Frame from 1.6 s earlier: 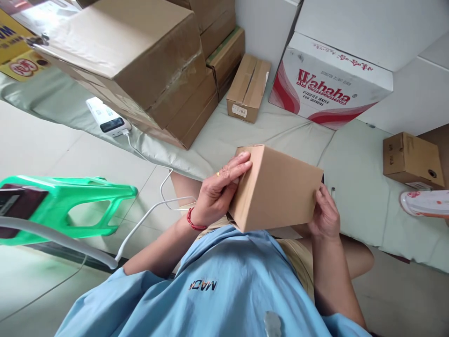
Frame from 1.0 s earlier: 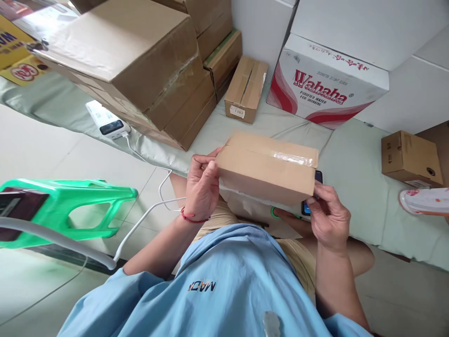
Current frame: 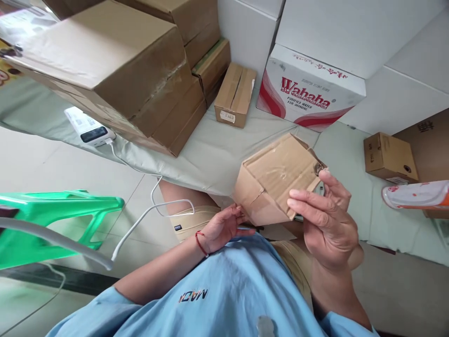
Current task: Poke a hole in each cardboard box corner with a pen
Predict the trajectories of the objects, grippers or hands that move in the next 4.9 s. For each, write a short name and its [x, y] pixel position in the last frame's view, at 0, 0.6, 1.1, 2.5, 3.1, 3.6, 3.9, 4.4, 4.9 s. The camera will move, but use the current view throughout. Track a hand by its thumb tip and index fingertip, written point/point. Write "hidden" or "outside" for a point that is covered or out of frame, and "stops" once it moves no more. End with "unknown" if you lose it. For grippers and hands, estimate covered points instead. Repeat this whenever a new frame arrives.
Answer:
brown cardboard box with torn corner: [279, 180] [284, 191] [281, 181] [279, 187] stops
pen with black grip: [323, 202] [323, 202] hidden [347, 143] [347, 139] [351, 141] [353, 142] [351, 143] [349, 143]
left hand: [243, 210]/[245, 211] [257, 227]/[233, 254] [318, 243]/[323, 229] [309, 229]/[312, 197] [308, 226]/[311, 197] [309, 229]/[311, 198] stops
right hand: [305, 206]/[290, 204] [329, 191]/[329, 185] [323, 203]/[325, 207] [312, 150]/[309, 164] [312, 142]/[309, 157] [314, 144]/[310, 158] [314, 145]/[310, 158] [312, 146]/[308, 158] [312, 147]/[307, 163]

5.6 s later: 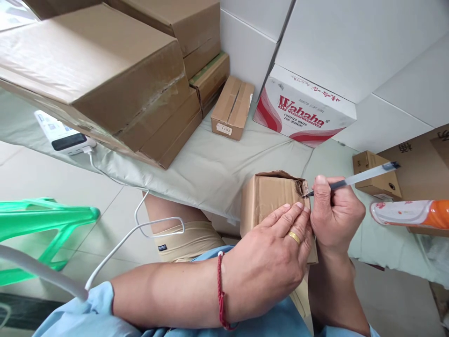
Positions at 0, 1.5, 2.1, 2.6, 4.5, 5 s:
brown cardboard box with torn corner: [274, 203] [284, 201] [288, 204] [280, 200] [273, 206] [355, 168]
pen with black grip: [353, 180] [337, 219] stops
black smartphone: hidden hidden [321, 203] [332, 225] [308, 204] [308, 204]
left hand: [308, 258]/[312, 223] [315, 266]/[308, 261] [285, 257]/[301, 251] [287, 256]/[303, 253] unknown

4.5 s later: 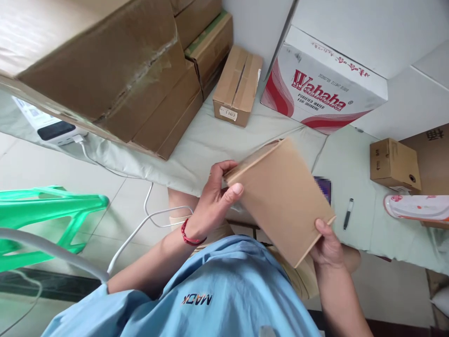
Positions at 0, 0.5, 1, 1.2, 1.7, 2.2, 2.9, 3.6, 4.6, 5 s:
brown cardboard box with torn corner: [282, 199] [373, 158] [374, 149] stops
long narrow cardboard box with label: [238, 86] [238, 86] [238, 86] [241, 75] [249, 146] [318, 229] [315, 202] [309, 204] [324, 229] [323, 227]
right hand: [317, 213]/[306, 198] [397, 175]/[388, 173] [375, 192]/[380, 194] [372, 212]/[377, 214] [371, 218]/[373, 217] [379, 216]/[341, 205] [354, 214]/[337, 206] [339, 225]/[339, 207] [384, 253]/[393, 230] [382, 231]/[348, 216]

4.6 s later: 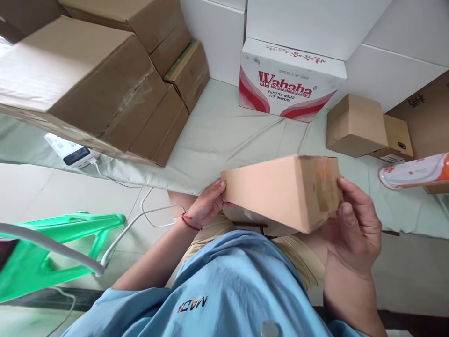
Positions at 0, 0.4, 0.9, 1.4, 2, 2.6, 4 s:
long narrow cardboard box with label: [282, 191] [288, 193] [274, 198] [247, 182] [239, 172] stops
pen with black grip: [336, 187] [336, 187] [336, 187] [336, 187] [336, 187] [359, 190] [323, 175]
left hand: [227, 181]/[234, 179] [239, 193]/[234, 166] [232, 190]/[227, 178] unknown
right hand: [341, 204]/[344, 182] [354, 194]/[325, 187] [313, 218]/[321, 180] [283, 204]/[283, 166] [336, 197]/[345, 202] [348, 186]/[353, 192] [302, 170]/[299, 173]

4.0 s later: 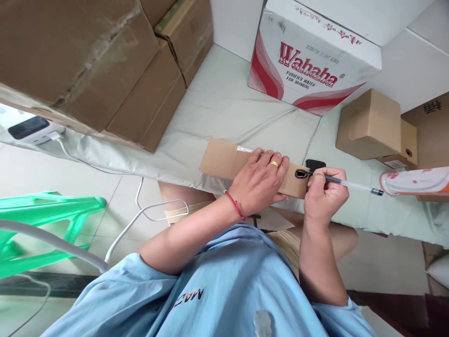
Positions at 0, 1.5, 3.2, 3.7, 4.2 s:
pen with black grip: [345, 183] [344, 188] [375, 194] [356, 207] [368, 216]
black smartphone: [315, 167] [315, 167] [315, 167] [315, 167] [327, 185]
left hand: [285, 194]/[285, 159] [285, 194]/[285, 159] [285, 194]/[285, 158] [287, 190]/[284, 156] [245, 182]/[250, 145]
right hand: [319, 173]/[315, 176] [317, 177]/[313, 182] [347, 176]/[348, 181] [343, 200]/[350, 205] [302, 190]/[321, 187]

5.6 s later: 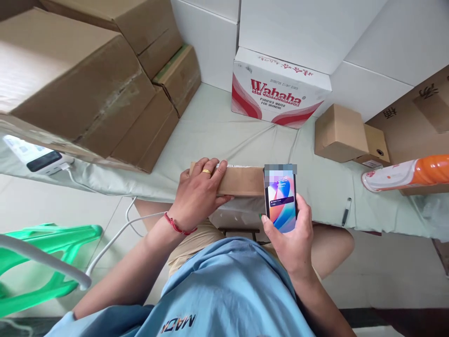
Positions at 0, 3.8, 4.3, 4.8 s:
long narrow cardboard box with label: [235, 181] [383, 139] stops
wide taped cardboard box: hidden [260, 181] [251, 173] [242, 176]
black smartphone: [281, 198] hidden [300, 207] [300, 207]
left hand: [228, 194]/[228, 164] [202, 170]/[222, 175] [211, 172]/[215, 169] [217, 185]/[211, 188]
right hand: [265, 215]/[295, 194] [309, 174]/[294, 170] [291, 177]/[287, 174] [281, 212]/[280, 186]

